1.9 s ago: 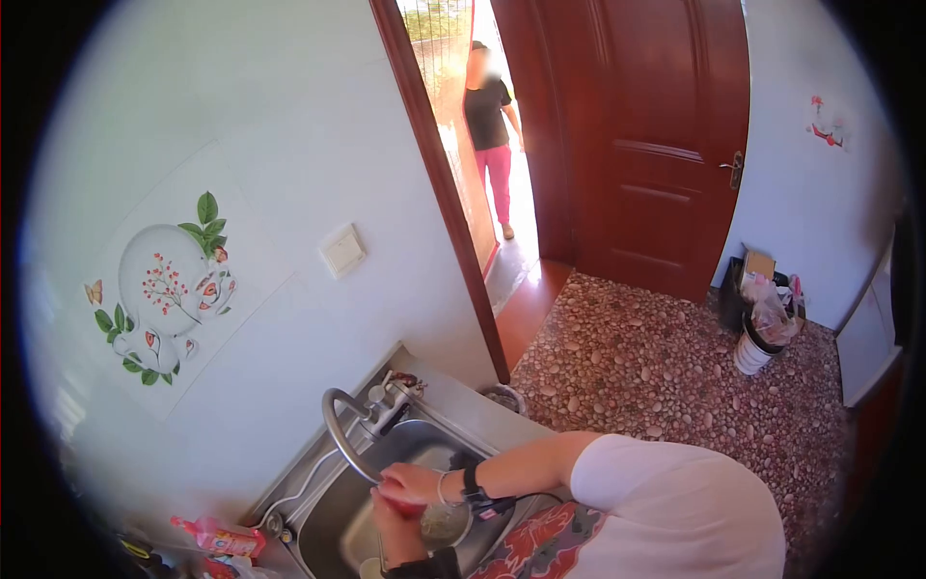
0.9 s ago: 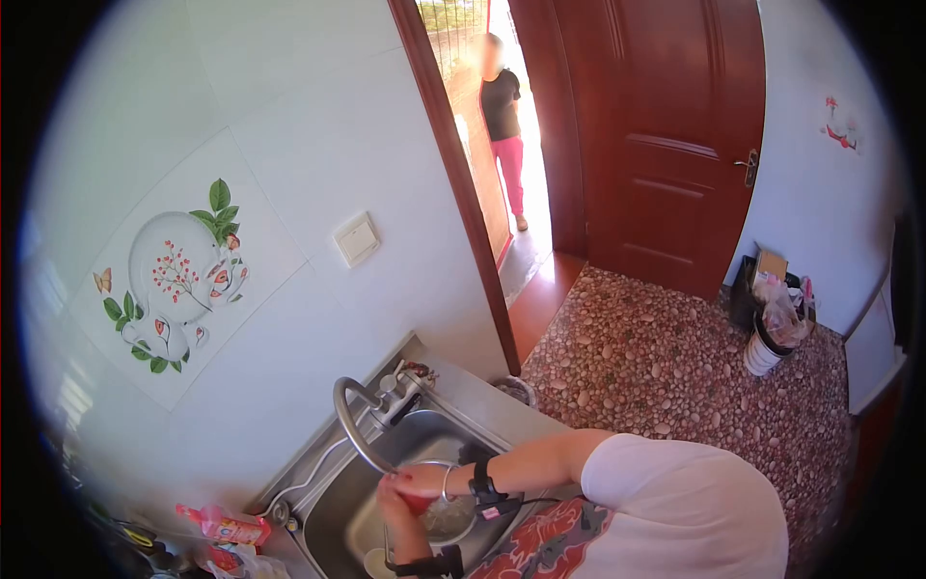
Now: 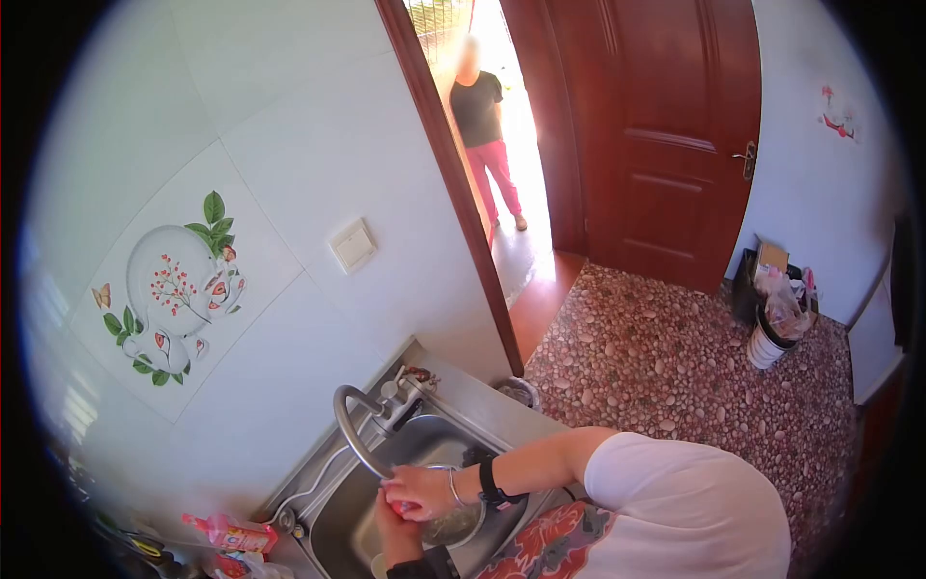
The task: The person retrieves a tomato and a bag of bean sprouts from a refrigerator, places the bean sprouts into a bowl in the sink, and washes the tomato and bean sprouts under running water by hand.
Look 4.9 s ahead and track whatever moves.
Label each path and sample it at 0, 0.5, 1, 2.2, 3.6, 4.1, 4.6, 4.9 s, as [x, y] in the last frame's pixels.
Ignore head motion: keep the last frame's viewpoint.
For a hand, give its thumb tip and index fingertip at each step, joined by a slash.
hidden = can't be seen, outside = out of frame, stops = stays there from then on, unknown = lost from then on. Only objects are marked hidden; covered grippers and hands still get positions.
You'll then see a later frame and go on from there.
red tomato: [404, 505] [405, 501] [409, 492] [413, 491] [403, 515] outside outside outside
left hand: [380, 485]/[395, 475] [385, 486]/[400, 476] [382, 478]/[390, 471] [381, 493]/[399, 479] [375, 521]/[392, 508] outside outside outside
right hand: [401, 511]/[397, 497] [398, 508]/[394, 489] [384, 476]/[390, 473] [401, 477]/[398, 473] [423, 444]/[413, 424] [473, 509]/[464, 497] [476, 516]/[472, 507] [472, 517]/[469, 514]

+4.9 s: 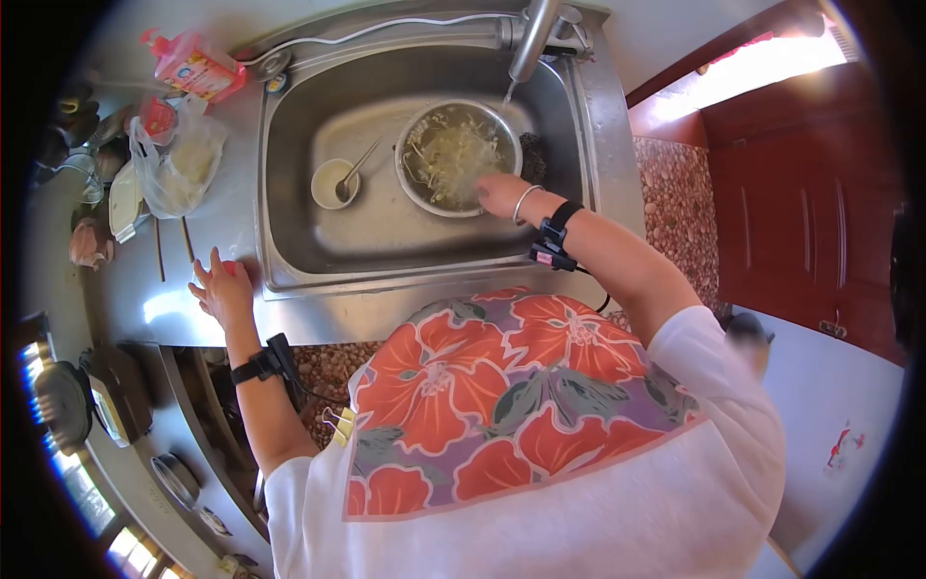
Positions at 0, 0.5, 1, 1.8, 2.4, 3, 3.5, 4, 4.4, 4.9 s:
stainless steel bowl: [459, 158] [458, 162] [459, 181] stops
bunch of bean sprouts: [453, 158] [453, 158] [453, 158] [462, 181] [472, 194] [463, 178] [472, 178] [470, 174] [478, 193] [478, 195]
left hand: [236, 267]/[214, 251] [300, 238]/[281, 215] [398, 190]/[401, 175] [432, 191]/[430, 191] [481, 177]/[487, 162] [464, 217]/[476, 200] [469, 143]/[470, 143] [485, 165]/[492, 172] [491, 181]/[498, 189] [487, 193]/[500, 190]
right hand: [487, 202]/[483, 195] [491, 215]/[489, 216] [488, 233]/[486, 234] [485, 194]/[482, 194] [481, 175]/[480, 172] [538, 198]/[537, 198] [521, 193]/[515, 188] [493, 163]/[489, 154] [498, 184]/[497, 176] [543, 203]/[531, 196]

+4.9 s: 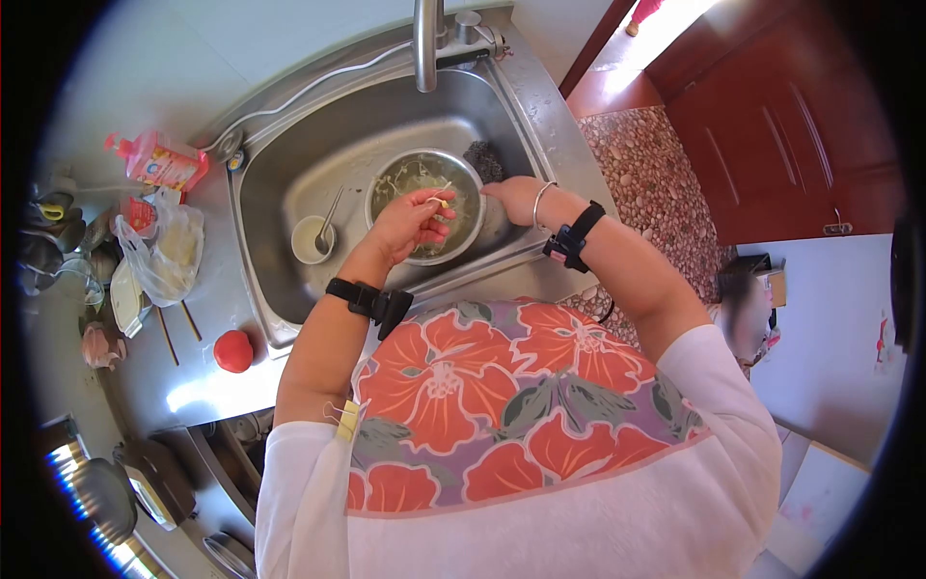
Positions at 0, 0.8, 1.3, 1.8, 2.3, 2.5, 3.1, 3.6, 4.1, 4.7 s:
left hand: [438, 202]/[451, 197] [398, 179]/[395, 176] [414, 169]/[423, 173] [436, 174]/[447, 182] [428, 182]/[439, 185] [428, 180]/[438, 184] [425, 178]/[435, 179] [431, 174]/[441, 174] [420, 186]/[419, 181] [435, 194]/[436, 188]
right hand: [497, 197]/[484, 194] [488, 205]/[486, 206] [450, 186]/[448, 182] [449, 181]/[449, 180] [488, 195]/[481, 189] [477, 189]/[475, 181] [471, 173]/[473, 174] [457, 181]/[460, 175] [494, 192]/[487, 187] [449, 183]/[450, 183]

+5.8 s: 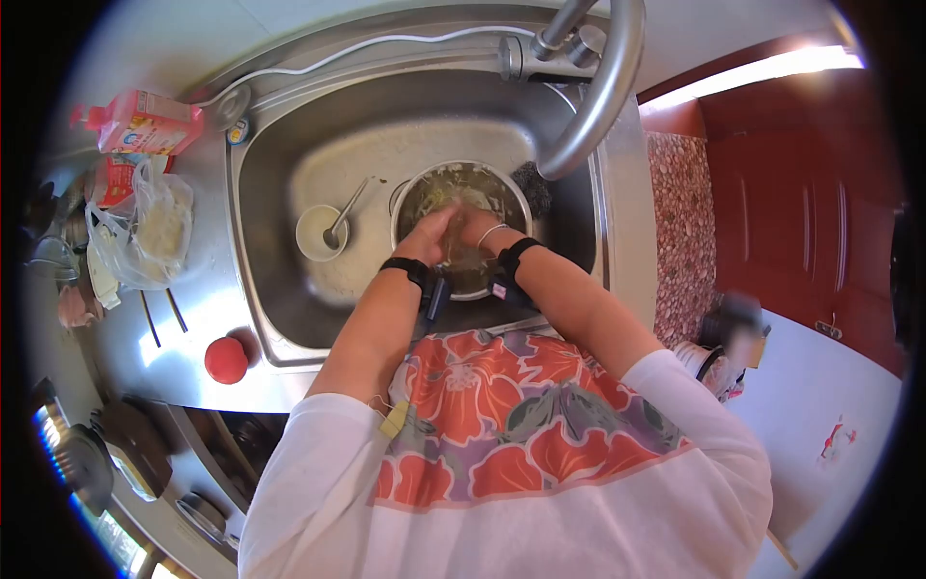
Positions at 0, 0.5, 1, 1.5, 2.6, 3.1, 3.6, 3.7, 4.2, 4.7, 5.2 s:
bunch of bean sprouts: [459, 214] [457, 210] [460, 236] [464, 238] [452, 250] [452, 250] [452, 250] [452, 250] [452, 250] [454, 245] [444, 248]
left hand: [463, 203]/[471, 210] [435, 190]/[474, 198] [441, 191]/[455, 205] [459, 235]/[451, 222] [404, 265]/[405, 267] [406, 275]/[407, 276] [403, 273]/[406, 273] [404, 271]/[405, 271] [421, 244]/[399, 215] [481, 242]/[476, 202] [476, 244]/[465, 204]
right hand: [453, 240]/[455, 213] [450, 218]/[446, 213] [454, 197]/[458, 207] [475, 237]/[468, 226] [520, 253]/[515, 254] [522, 259]/[513, 263] [514, 252]/[514, 258] [518, 252]/[515, 261] [519, 243]/[510, 247] [520, 237]/[514, 248] [507, 231]/[508, 240]

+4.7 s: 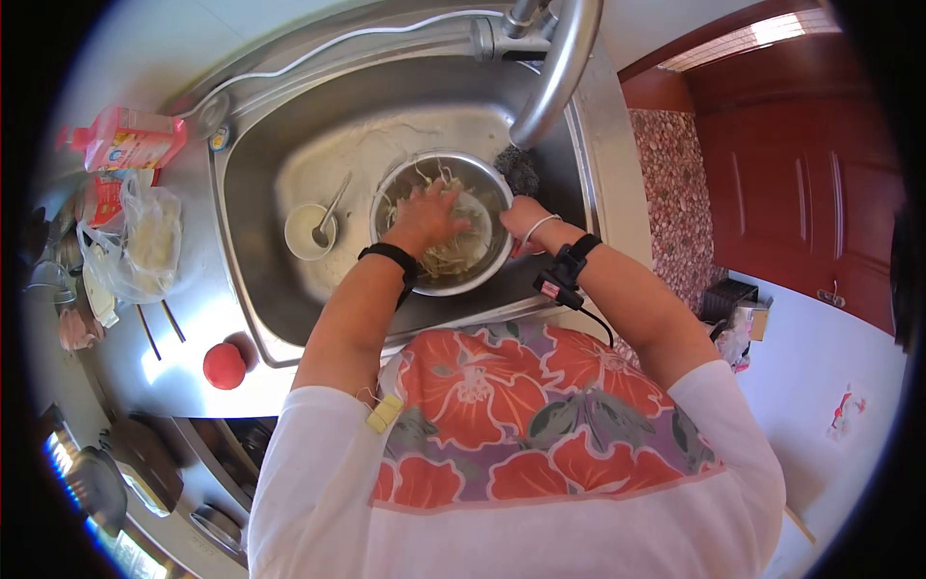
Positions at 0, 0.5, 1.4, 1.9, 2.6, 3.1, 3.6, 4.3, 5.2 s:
stainless steel bowl: [441, 223] [433, 222] [430, 218] [428, 219] [423, 216] stops
left hand: [468, 226]/[460, 186] [463, 229]/[450, 190] [460, 249]/[448, 212] [439, 215]/[429, 183] [439, 212]/[426, 189] [458, 205]/[450, 181] [440, 210]/[437, 197] [438, 216]/[431, 205] [428, 198]/[426, 175]
right hand: [508, 219]/[503, 230] [493, 213]/[496, 223] [491, 208]/[488, 218] [487, 206]/[489, 218] [480, 199]/[483, 211] [482, 200]/[483, 211] [482, 201]/[484, 210] [474, 191]/[480, 202] [474, 187]/[476, 200]

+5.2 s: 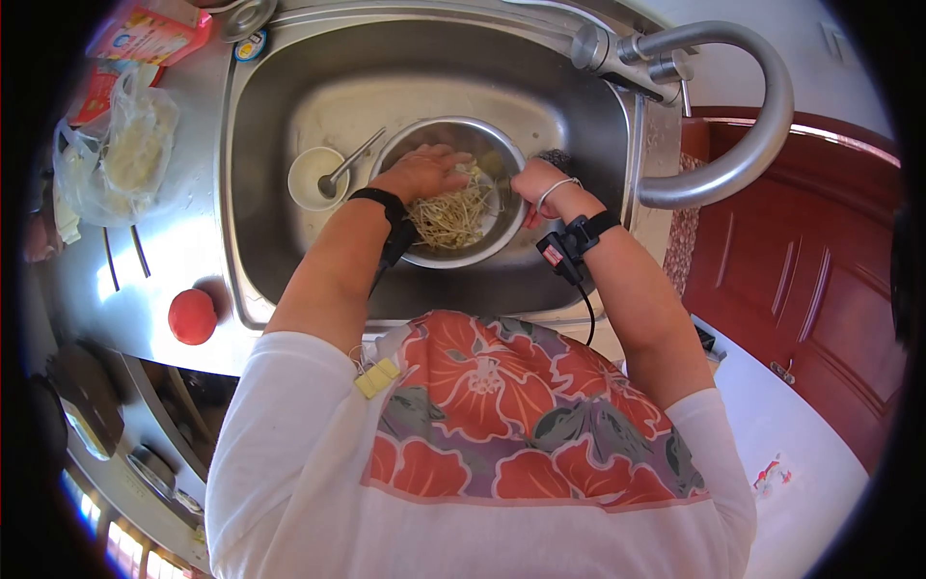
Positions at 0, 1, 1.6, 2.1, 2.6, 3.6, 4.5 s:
stainless steel bowl: [449, 193] [445, 181] [438, 173] [430, 168] [426, 166] [451, 194] [533, 213]
bunch of bean sprouts: [450, 210] [448, 201] [445, 196] [444, 189] [440, 188] [449, 209] [511, 221]
left hand: [464, 181]/[466, 155] [462, 169]/[460, 145] [456, 157]/[453, 140] [451, 154]/[450, 142] [445, 151]/[439, 144] [451, 185]/[446, 168] [460, 271]/[462, 228]
right hand: [519, 187]/[515, 200] [517, 164]/[515, 179] [507, 144]/[508, 160] [489, 120]/[494, 134] [479, 113]/[485, 122] [510, 168]/[510, 162] [654, 127]/[652, 130]

